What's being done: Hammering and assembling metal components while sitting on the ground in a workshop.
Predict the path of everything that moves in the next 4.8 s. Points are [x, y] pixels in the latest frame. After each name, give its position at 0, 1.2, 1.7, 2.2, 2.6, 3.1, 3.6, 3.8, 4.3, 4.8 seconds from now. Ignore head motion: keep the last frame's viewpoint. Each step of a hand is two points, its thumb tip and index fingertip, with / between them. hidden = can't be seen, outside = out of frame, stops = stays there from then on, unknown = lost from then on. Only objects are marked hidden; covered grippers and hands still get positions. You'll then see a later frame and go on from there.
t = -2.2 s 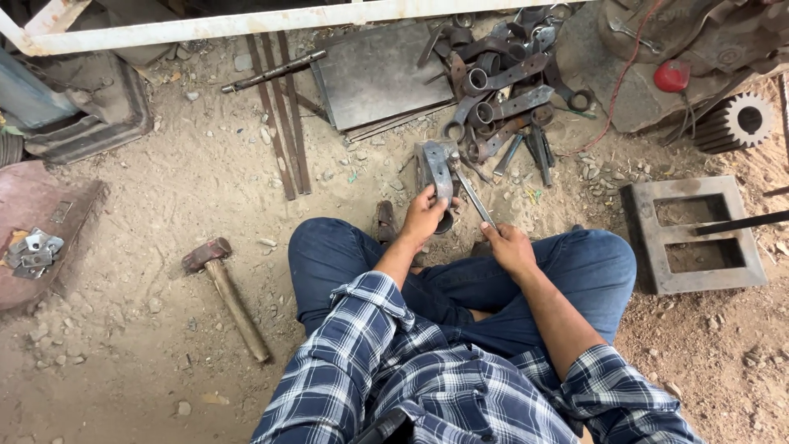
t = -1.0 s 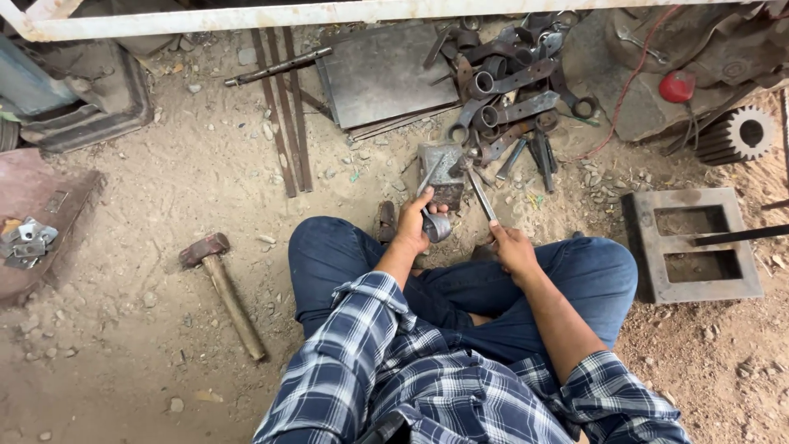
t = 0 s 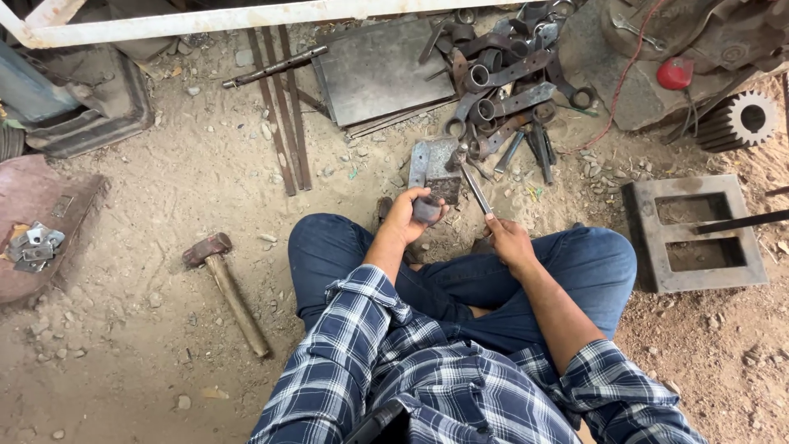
bent metal bracket with ring end: [420, 183] [438, 183] [431, 182] [428, 171] [434, 170] [433, 169] [434, 170] [431, 173] [428, 182] [429, 184]
ball-peen hammer with metal handle: [473, 185] [559, 167] [524, 161] [473, 195] [476, 178] [472, 190] [569, 181] [462, 191] [497, 166] [521, 141]
left hand: [426, 189]/[431, 191] [431, 189]/[428, 187] [423, 191]/[426, 193] [437, 206]/[417, 185] [443, 203]/[426, 186] [448, 201]/[427, 188] [448, 202]/[427, 192] [446, 204]/[423, 191] [444, 213]/[422, 201] [441, 219]/[423, 206]
right hand: [490, 216]/[486, 235] [538, 214]/[518, 222] [518, 212]/[508, 231] [477, 226]/[479, 244] [489, 215]/[488, 231] [481, 211]/[476, 230] [532, 198]/[512, 196] [478, 209]/[472, 225] [487, 194]/[475, 210] [505, 171]/[489, 183]

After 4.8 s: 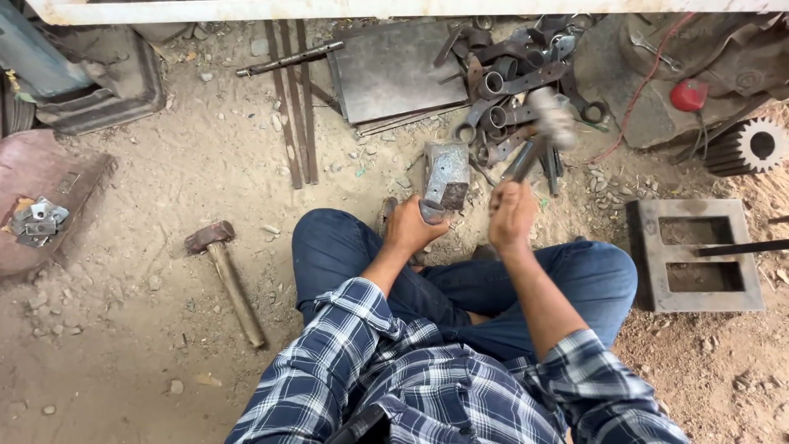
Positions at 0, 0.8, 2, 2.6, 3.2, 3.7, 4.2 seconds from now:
ball-peen hammer with metal handle: [533, 150] [482, 181] [527, 163] [504, 149] [479, 170] [492, 147] [490, 151]
right hand: [514, 180]/[497, 191] [487, 214]/[483, 222] [510, 201]/[497, 209] [499, 183]/[492, 202] [487, 199]/[482, 216] [498, 185]/[493, 201] [494, 190]/[488, 207]

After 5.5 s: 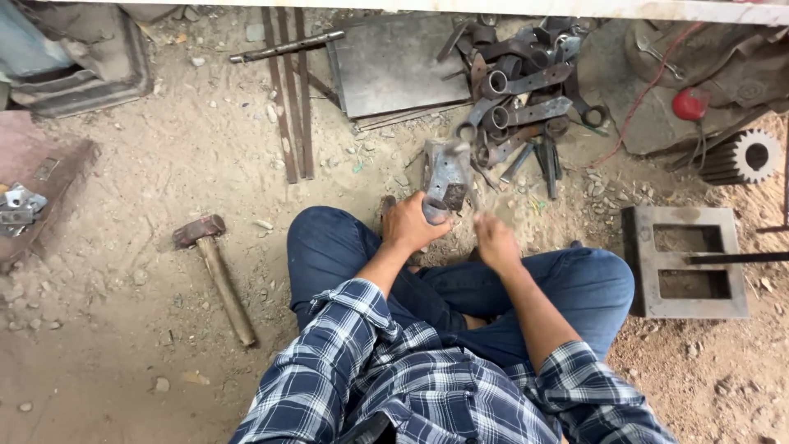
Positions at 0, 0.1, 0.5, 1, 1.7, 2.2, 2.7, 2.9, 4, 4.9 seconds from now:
ball-peen hammer with metal handle: [469, 183] [467, 182] [515, 177] [568, 185] [471, 184] [512, 170] [471, 190] [477, 192] [471, 185] [472, 184]
left hand: [451, 222]/[430, 205] [450, 221]/[433, 204] [450, 220]/[431, 205] [448, 217]/[431, 202] [450, 217]/[429, 201] [449, 212]/[432, 194] [450, 207]/[428, 194] [450, 207]/[429, 193] [410, 187]/[418, 180] [432, 202]/[418, 187]
right hand: [478, 216]/[480, 226] [477, 219]/[477, 229] [502, 201]/[494, 209] [532, 211]/[516, 209] [477, 221]/[480, 231] [514, 216]/[504, 230] [481, 229]/[481, 242] [482, 228]/[480, 242] [478, 220]/[470, 235] [478, 218]/[469, 231]

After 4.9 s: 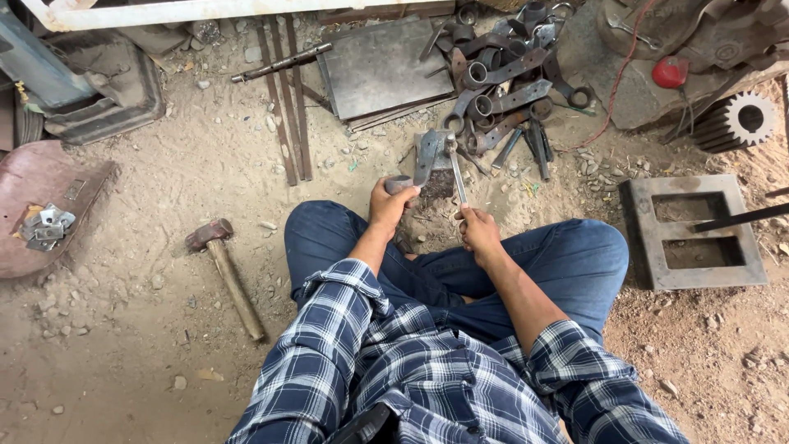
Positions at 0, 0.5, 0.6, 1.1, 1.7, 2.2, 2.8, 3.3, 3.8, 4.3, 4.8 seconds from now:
ball-peen hammer with metal handle: [456, 173] [460, 174] [460, 175] [464, 176] [457, 178] [461, 167] [469, 149] [533, 150] [489, 149] [459, 181] [462, 180]
left hand: [417, 190]/[404, 179] [423, 190]/[396, 169] [422, 188]/[393, 167] [424, 182]/[396, 162] [425, 185]/[398, 167] [427, 188]/[400, 166] [424, 191]/[401, 169] [426, 193]/[402, 172] [423, 191]/[400, 171] [391, 169]/[394, 173] [390, 172]/[399, 173]
right hand: [464, 205]/[457, 218] [465, 207]/[456, 220] [465, 207]/[458, 219] [464, 208]/[457, 220] [462, 211]/[456, 223] [470, 206]/[465, 219] [472, 189]/[469, 207] [510, 174]/[492, 179] [481, 190]/[483, 205] [461, 214]/[472, 223] [463, 213]/[464, 228]

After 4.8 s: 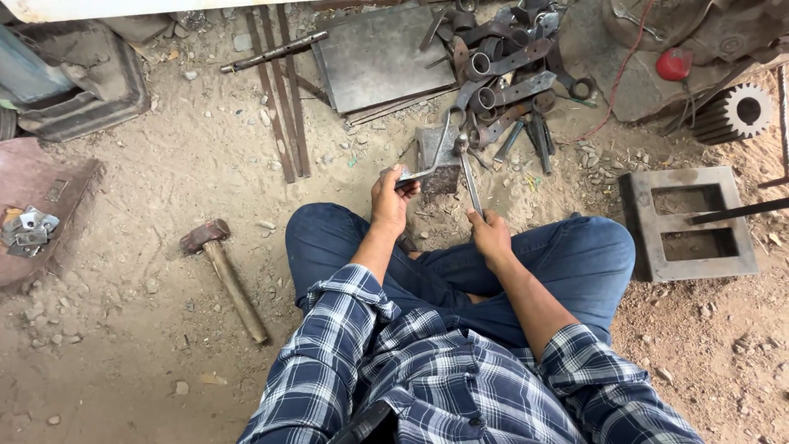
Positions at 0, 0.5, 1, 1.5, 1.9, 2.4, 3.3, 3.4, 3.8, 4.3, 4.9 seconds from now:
ball-peen hammer with metal handle: [469, 175] [465, 171] [472, 171] [512, 140] [472, 172] [557, 148] [472, 166] [462, 171] stops
left hand: [395, 168]/[403, 169] [436, 188]/[415, 170] [439, 190]/[418, 172] [435, 195]/[416, 175] [435, 192]/[415, 175] [396, 170]/[398, 176] [403, 171]/[398, 170] [402, 171]/[398, 172] [402, 171]/[401, 173] [429, 192]/[406, 184] [423, 185]/[428, 185]
right hand: [470, 210]/[471, 224] [471, 208]/[466, 220] [476, 208]/[472, 224] [506, 183]/[491, 197] [478, 199]/[480, 220] [534, 185]/[514, 187] [484, 201]/[474, 221] [472, 206]/[471, 229] [474, 207]/[473, 226] [469, 207]/[466, 228] [472, 204]/[466, 225]

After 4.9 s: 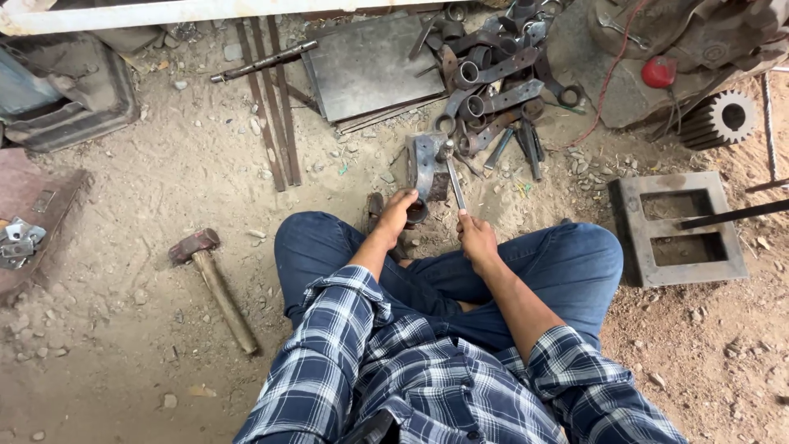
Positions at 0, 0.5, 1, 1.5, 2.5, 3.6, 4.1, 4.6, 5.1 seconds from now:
ball-peen hammer with metal handle: [454, 179] [456, 181] [482, 145] [439, 183] [495, 171] [459, 185] [462, 180] [507, 182] [477, 167]
left hand: [414, 191]/[419, 191] [420, 189]/[429, 192] [420, 194]/[422, 200] [419, 191]/[418, 198] [408, 185]/[416, 195] [427, 196]/[431, 203] [432, 200]/[430, 203] [432, 201]/[435, 207] [429, 195]/[436, 199]
right hand: [464, 210]/[458, 231] [465, 213]/[460, 233] [486, 192]/[484, 213] [459, 213]/[462, 233] [490, 210]/[488, 229] [465, 218]/[465, 236] [471, 217]/[473, 238] [502, 202]/[490, 221] [486, 207]/[479, 225]

